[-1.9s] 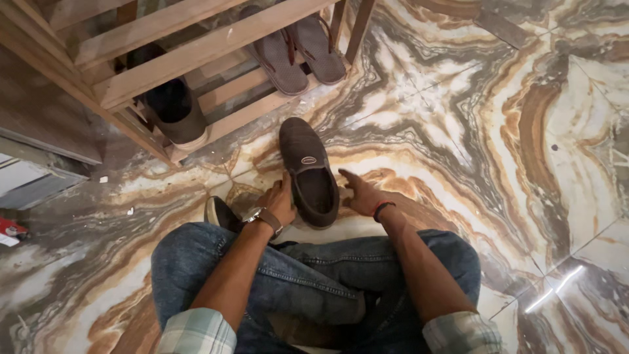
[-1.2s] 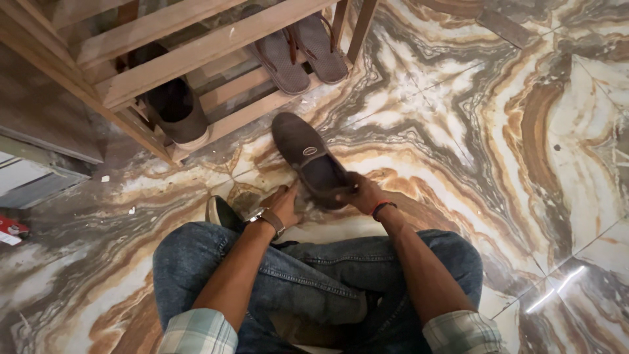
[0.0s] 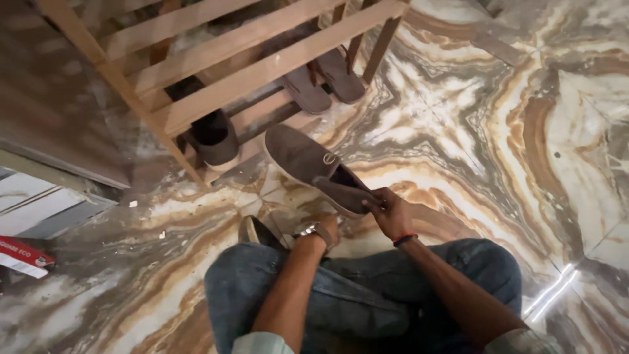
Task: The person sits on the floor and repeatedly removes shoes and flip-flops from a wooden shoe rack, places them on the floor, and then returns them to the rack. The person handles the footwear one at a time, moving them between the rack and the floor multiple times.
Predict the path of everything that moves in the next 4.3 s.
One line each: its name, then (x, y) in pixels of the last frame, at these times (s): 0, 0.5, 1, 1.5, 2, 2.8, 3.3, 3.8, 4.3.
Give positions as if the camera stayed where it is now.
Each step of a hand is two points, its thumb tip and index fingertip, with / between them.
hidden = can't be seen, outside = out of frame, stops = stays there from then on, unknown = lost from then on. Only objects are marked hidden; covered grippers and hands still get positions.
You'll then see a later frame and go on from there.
brown slip-on shoe: (319, 170) (261, 103) (254, 102) stops
left hand: (336, 231)/(337, 218) (340, 228)/(335, 224) (343, 229)/(337, 216) (341, 224)/(332, 213) (336, 235)/(326, 222) (336, 231)/(330, 222) (345, 229)/(334, 218) (347, 225)/(338, 215) (347, 224)/(338, 212)
right hand: (365, 201)/(370, 194) (277, 125)/(293, 126) (272, 138)/(288, 116) (374, 218)/(376, 212) (373, 222)/(372, 212) (370, 222)/(370, 217) (371, 223)/(371, 216) (369, 222)/(370, 217) (323, 137)/(333, 122)

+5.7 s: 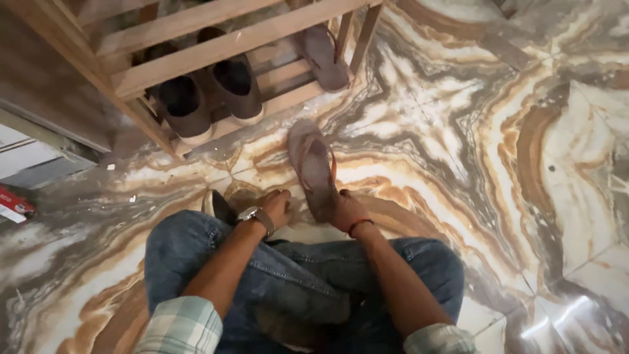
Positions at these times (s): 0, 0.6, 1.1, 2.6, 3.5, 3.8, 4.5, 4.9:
brown flip-flop: (313, 169) (314, 170) (314, 172) (317, 167) (310, 170) (307, 166) (300, 169) (300, 169)
left hand: (292, 210)/(288, 198) (296, 216)/(293, 200) (297, 219)/(292, 203) (299, 214)/(294, 198) (298, 212)/(299, 180) (299, 213)/(299, 178) (298, 207)/(293, 178) (288, 209)/(280, 177)
right hand: (326, 209)/(333, 192) (322, 208)/(326, 196) (323, 212)/(327, 203) (322, 205)/(325, 195) (316, 198)/(332, 170) (317, 191)/(335, 162) (307, 216)/(310, 195) (310, 204)/(313, 191)

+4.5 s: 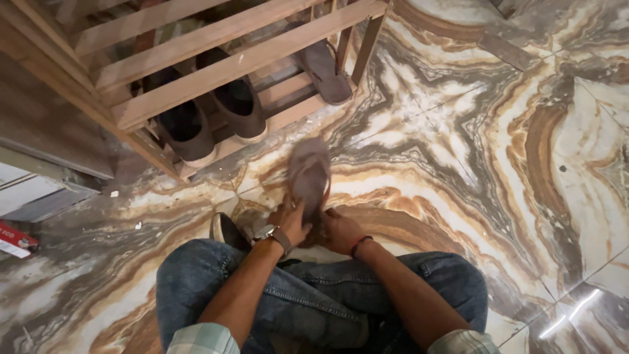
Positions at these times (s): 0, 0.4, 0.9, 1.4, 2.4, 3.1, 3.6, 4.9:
brown flip-flop: (309, 188) (308, 188) (308, 185) (309, 188) (189, 23) (161, 63) (147, 53) (142, 61)
left hand: (309, 228)/(302, 198) (298, 230)/(288, 197) (282, 214)/(278, 192) (294, 227)/(273, 197) (216, 106)/(172, 95) (216, 127)/(168, 110) (203, 107)/(154, 89) (198, 123)/(163, 118)
right hand: (318, 237)/(320, 214) (321, 225)/(323, 210) (322, 226)/(326, 212) (323, 222)/(326, 209) (346, 194)/(349, 186) (339, 199)/(342, 192) (338, 201)/(341, 194) (336, 207)/(339, 197)

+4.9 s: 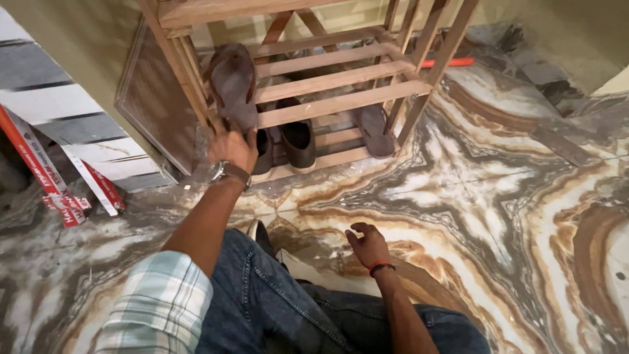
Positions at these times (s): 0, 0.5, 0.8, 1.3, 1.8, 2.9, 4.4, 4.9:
brown flip-flop: (374, 128) (374, 128) (374, 128) (374, 128) (374, 128) (374, 128) (355, 160) (360, 212)
left hand: (254, 132)/(233, 124) (254, 121)/(239, 127) (256, 121)/(240, 127) (254, 126)/(236, 101) (311, 223)/(311, 210) (324, 239)/(323, 227) (332, 234)/(332, 224) (324, 249)/(320, 240)
right hand: (347, 233)/(353, 227) (346, 233)/(352, 228) (346, 232)/(352, 227) (346, 233)/(352, 227) (347, 236)/(353, 231) (349, 242)/(356, 234) (353, 200)/(376, 179) (354, 265)/(361, 257)

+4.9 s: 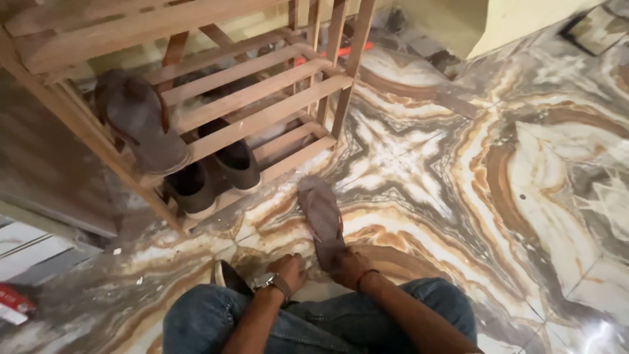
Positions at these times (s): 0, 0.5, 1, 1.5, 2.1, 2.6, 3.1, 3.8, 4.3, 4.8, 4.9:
brown flip-flop: (322, 222) (323, 225) (317, 228) (317, 223) (302, 236) (303, 245) (305, 247) (306, 236) (305, 234) (307, 229) (308, 229)
left hand: (306, 274)/(298, 265) (308, 283)/(303, 271) (310, 282)/(305, 265) (309, 279)/(305, 262) (301, 261)/(291, 238) (304, 259)/(290, 233) (312, 263)/(295, 239) (308, 264)/(295, 237) (309, 268)/(287, 239) (312, 284)/(291, 241) (310, 287)/(292, 241)
right hand: (334, 275)/(337, 264) (331, 265)/(331, 254) (335, 261)/(335, 251) (334, 261)/(345, 230) (344, 250)/(339, 235) (332, 256)/(339, 245) (322, 259)/(330, 251) (325, 250)/(329, 227) (325, 252)/(325, 239) (322, 255)/(319, 248) (322, 258)/(320, 250)

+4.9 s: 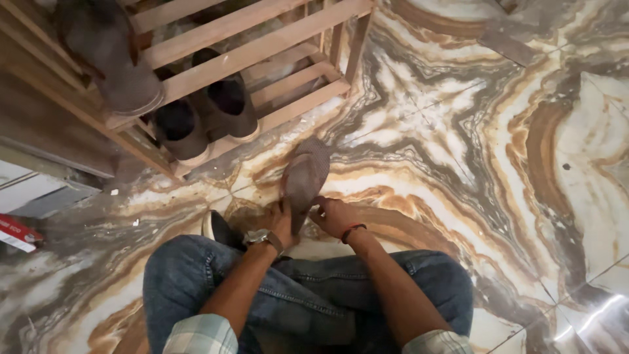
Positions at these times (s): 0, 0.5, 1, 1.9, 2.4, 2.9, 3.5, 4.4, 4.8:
brown flip-flop: (304, 183) (311, 187) (309, 184) (313, 119) (168, 26) (179, 31) stops
left hand: (299, 241)/(284, 195) (314, 237)/(307, 205) (303, 230)/(307, 213) (299, 226)/(295, 218) (301, 218)/(296, 211) (302, 219)/(298, 213) (302, 222)/(294, 217) (271, 166)/(266, 163) (256, 140)/(243, 122)
right hand: (312, 214)/(312, 206) (317, 203)/(327, 183) (307, 231)/(328, 188) (294, 198)/(309, 162) (162, 83)/(166, 45) (168, 83)/(187, 35) (330, 215)/(335, 202) (325, 222)/(330, 209) (328, 224)/(332, 212)

